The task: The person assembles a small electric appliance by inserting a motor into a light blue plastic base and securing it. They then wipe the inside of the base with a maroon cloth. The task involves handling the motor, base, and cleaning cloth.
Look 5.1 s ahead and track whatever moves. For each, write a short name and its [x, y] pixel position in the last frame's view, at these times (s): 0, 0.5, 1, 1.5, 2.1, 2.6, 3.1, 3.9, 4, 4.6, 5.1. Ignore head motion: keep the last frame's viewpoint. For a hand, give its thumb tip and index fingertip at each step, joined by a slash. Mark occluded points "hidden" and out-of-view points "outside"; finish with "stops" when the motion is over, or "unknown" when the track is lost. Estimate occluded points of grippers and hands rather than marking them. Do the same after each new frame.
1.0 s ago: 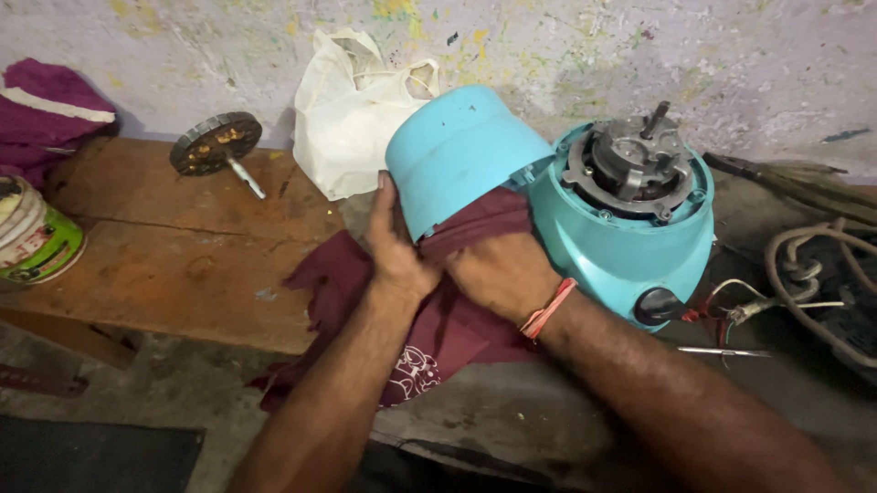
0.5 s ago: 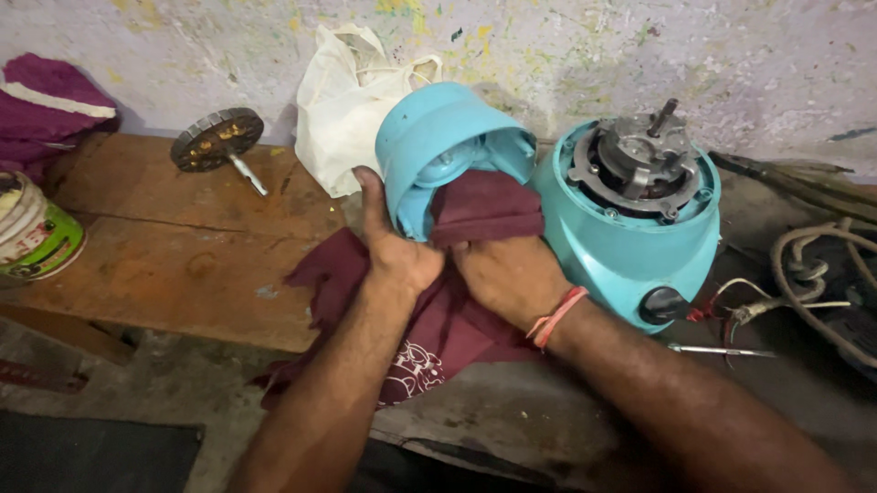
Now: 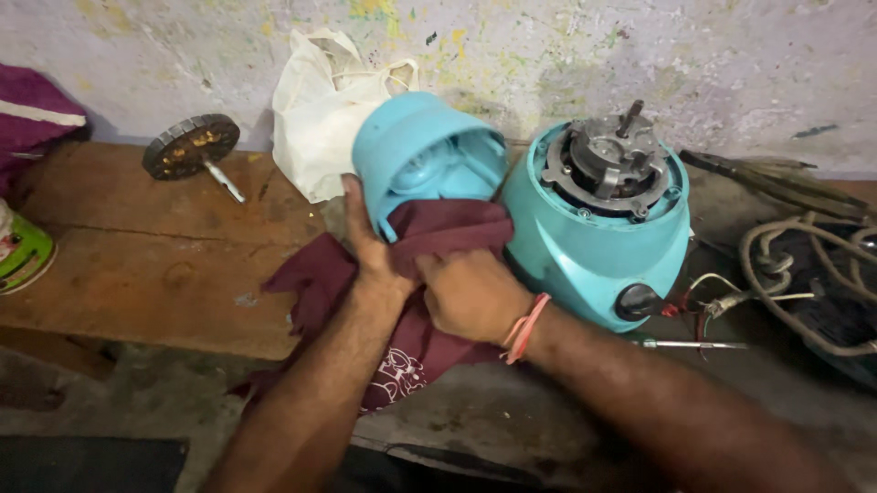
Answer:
right hand: [434, 289]/[426, 261] [437, 306]/[437, 288] [435, 294]/[431, 271] [439, 283]/[443, 270] [448, 294]/[444, 291] [463, 255]/[460, 239] [434, 299]/[434, 282] [437, 302]/[439, 291] [445, 275]/[447, 264] [439, 281]/[443, 270] [427, 304]/[428, 289]

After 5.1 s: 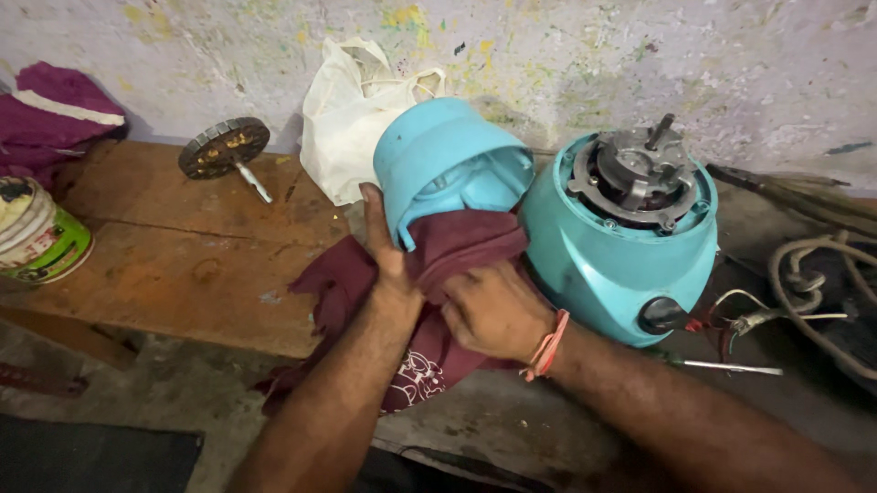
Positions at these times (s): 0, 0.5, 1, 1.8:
light blue plastic housing cover: [451, 166] [449, 173] [449, 167] [432, 164]
left hand: [358, 193]/[429, 163] [358, 194]/[423, 167] [365, 192]/[431, 169] [341, 190]/[405, 151]
right hand: [445, 309]/[446, 293] [445, 315]/[449, 297] [455, 295]/[455, 277] [472, 266]/[463, 244]

